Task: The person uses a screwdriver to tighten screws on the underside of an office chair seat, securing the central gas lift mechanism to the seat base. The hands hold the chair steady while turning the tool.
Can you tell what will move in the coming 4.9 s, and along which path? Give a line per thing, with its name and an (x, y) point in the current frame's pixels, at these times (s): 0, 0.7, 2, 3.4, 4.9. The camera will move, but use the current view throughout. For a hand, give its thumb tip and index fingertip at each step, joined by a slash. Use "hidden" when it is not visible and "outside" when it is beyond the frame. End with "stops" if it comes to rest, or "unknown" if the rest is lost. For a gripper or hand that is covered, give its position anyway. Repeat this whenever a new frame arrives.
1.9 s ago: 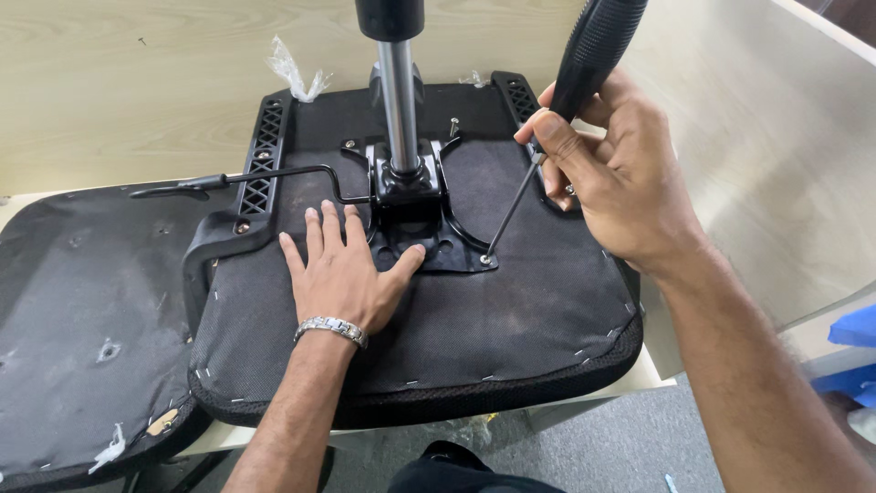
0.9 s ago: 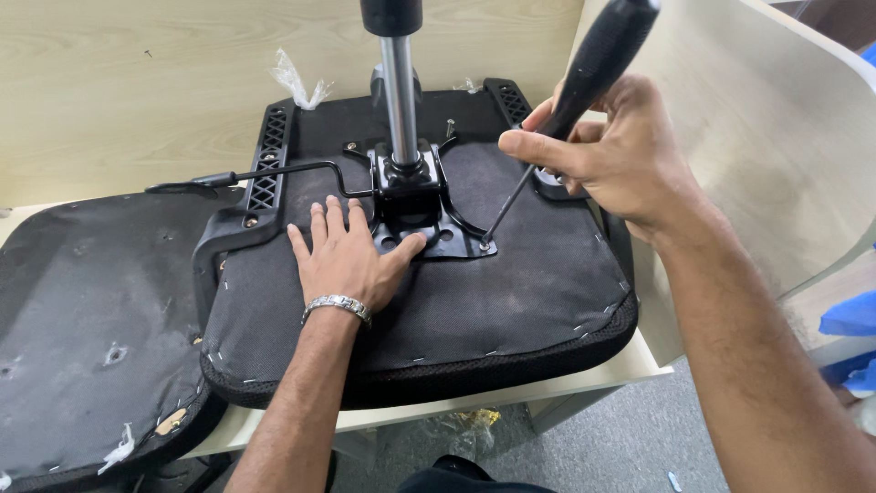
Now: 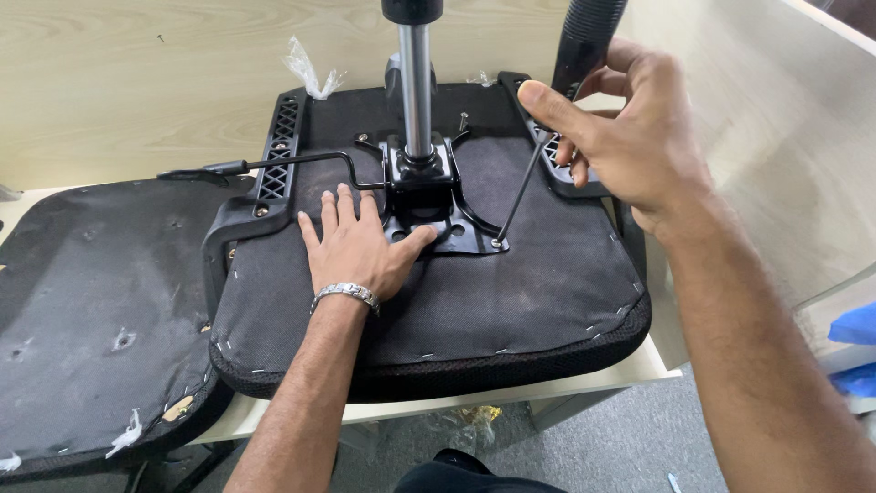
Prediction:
black-handled screwdriver: (567, 82) (591, 89) (589, 86) (568, 92) (571, 91)
right hand: (527, 92)/(545, 87) (529, 97)/(553, 99) (557, 119)/(550, 127) (518, 138)/(539, 107) (538, 112)/(556, 101)

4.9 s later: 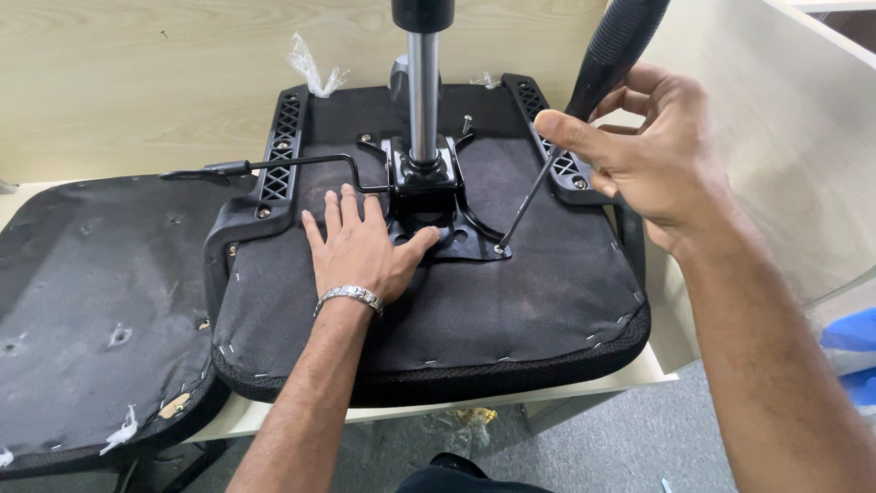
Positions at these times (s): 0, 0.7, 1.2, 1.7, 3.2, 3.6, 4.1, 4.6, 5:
black-handled screwdriver: (583, 101) (574, 97) (615, 93) (608, 102) (574, 95) (593, 111) (579, 110) (568, 99) (557, 107)
right hand: (549, 122)/(567, 110) (542, 113)/(556, 103) (591, 98)/(591, 99) (586, 113)/(581, 106) (543, 143)/(541, 113) (557, 136)/(552, 118) (561, 136)/(546, 149) (536, 137)/(546, 131) (509, 124)/(522, 119)

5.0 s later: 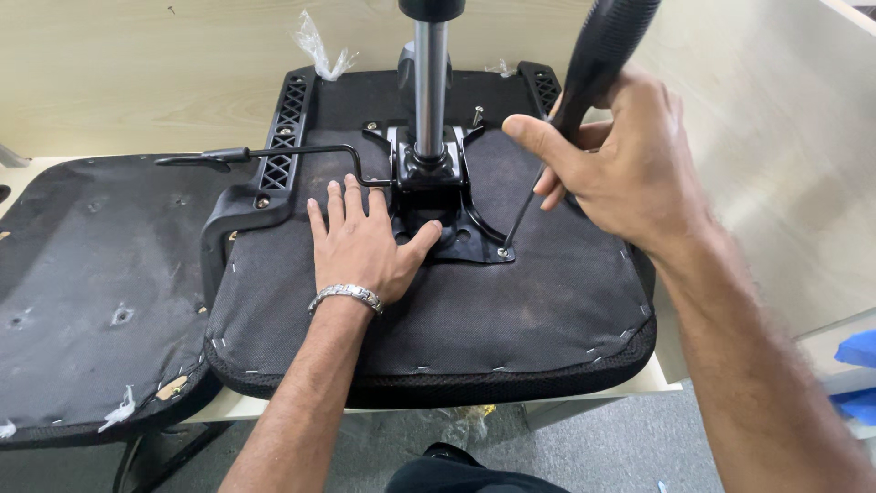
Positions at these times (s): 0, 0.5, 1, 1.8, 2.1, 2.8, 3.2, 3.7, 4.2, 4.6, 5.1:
black-handled screwdriver: (572, 107) (600, 102) (599, 102) (575, 98) (600, 106) (600, 109) (602, 109) (603, 106) (580, 103) (569, 96) (615, 103)
right hand: (519, 124)/(534, 118) (562, 118)/(561, 135) (560, 127)/(559, 131) (535, 138)/(539, 128) (560, 134)/(557, 139) (559, 140)/(555, 141) (560, 141)/(555, 142) (560, 139)/(557, 144) (539, 146)/(547, 135) (519, 128)/(542, 128) (567, 127)/(573, 129)

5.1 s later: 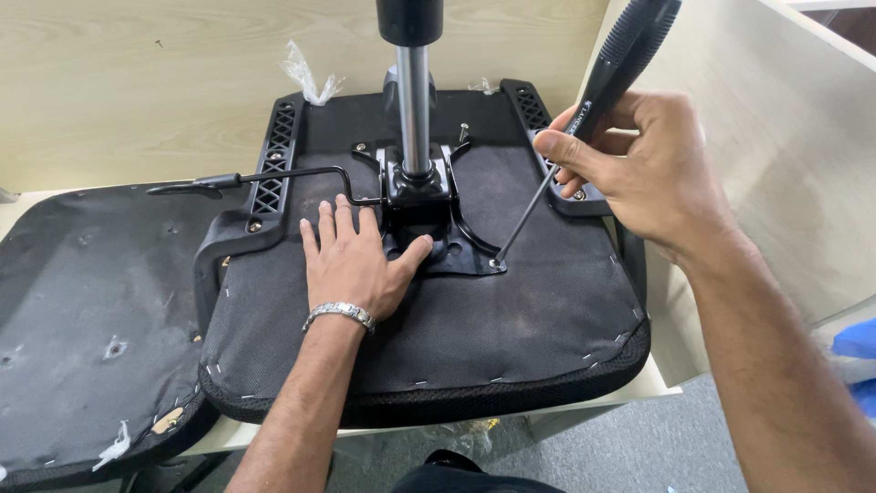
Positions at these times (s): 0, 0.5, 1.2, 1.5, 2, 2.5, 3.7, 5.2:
black-handled screwdriver: (587, 116) (574, 116) (577, 127) (626, 126) (670, 160) (599, 100) outside outside
left hand: (427, 241)/(359, 203) (428, 241)/(360, 203) (426, 241)/(358, 205) (427, 241)/(359, 204) (392, 227)/(381, 216) (395, 229)/(379, 212) (386, 228)/(378, 211) (386, 227)/(377, 213)
right hand: (543, 142)/(550, 142) (535, 138)/(541, 143) (518, 144)/(550, 137) (574, 127)/(587, 152) (624, 146)/(629, 140) (560, 99)/(579, 83) outside/(516, 12) outside

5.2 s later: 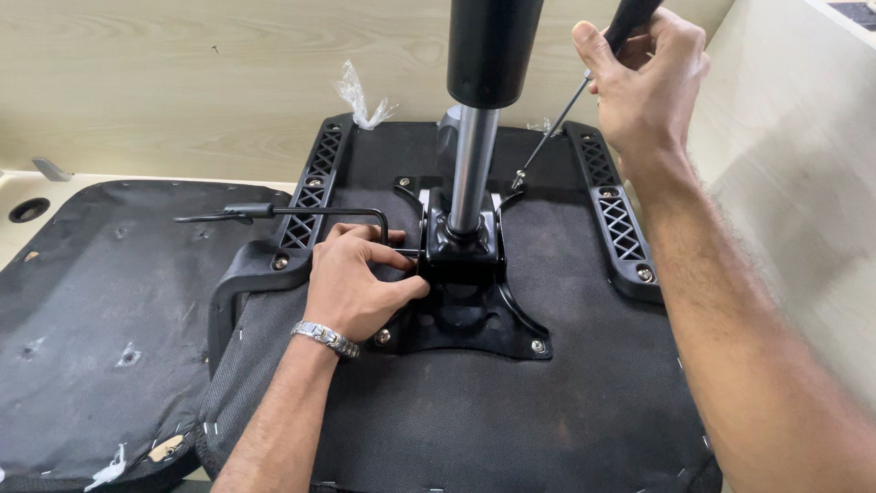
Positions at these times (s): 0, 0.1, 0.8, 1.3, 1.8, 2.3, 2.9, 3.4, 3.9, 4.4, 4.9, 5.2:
black-handled screwdriver: (615, 38) (615, 37) (634, 46) (667, 68) (654, 55) (665, 56) (648, 52) (584, 37) (600, 36) (587, 43) (574, 54) (579, 30)
right hand: (580, 26)/(595, 51) (582, 29)/(596, 48) (602, 31)/(617, 57) (644, 53)/(654, 67) (628, 45)/(637, 62) (639, 42)/(655, 58) (617, 35)/(627, 55) (532, 25)/(579, 53) (571, 36)/(588, 49) (548, 36)/(577, 29) (535, 54)/(556, 59) (559, 36)/(558, 33)

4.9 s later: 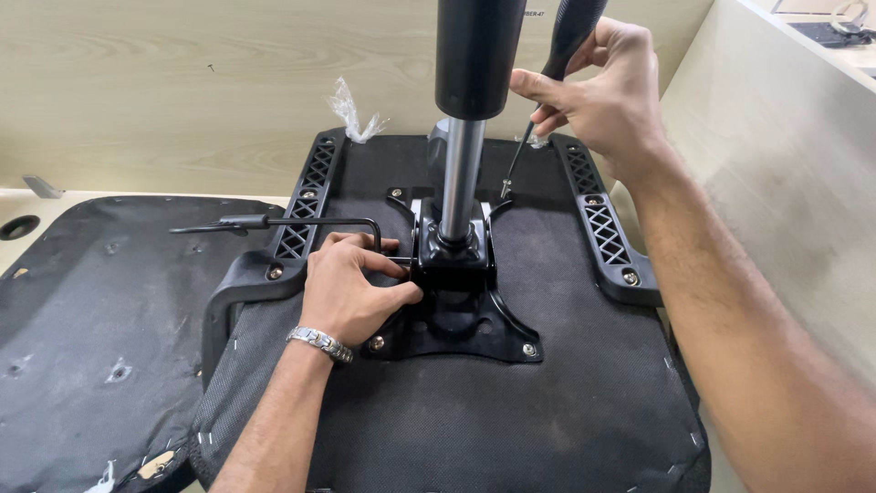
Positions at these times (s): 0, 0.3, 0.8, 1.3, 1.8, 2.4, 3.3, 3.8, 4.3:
black-handled screwdriver: (554, 68) (558, 47) (582, 64) (586, 40) (576, 40) (576, 41) (585, 42) (571, 49) (562, 44)
right hand: (518, 69)/(537, 73) (540, 52)/(539, 49) (558, 58)/(570, 69) (557, 35)/(570, 59) (548, 34)/(562, 60) (548, 34)/(562, 55) (555, 38)/(568, 61) (524, 41)/(554, 63) (544, 59)/(542, 55)

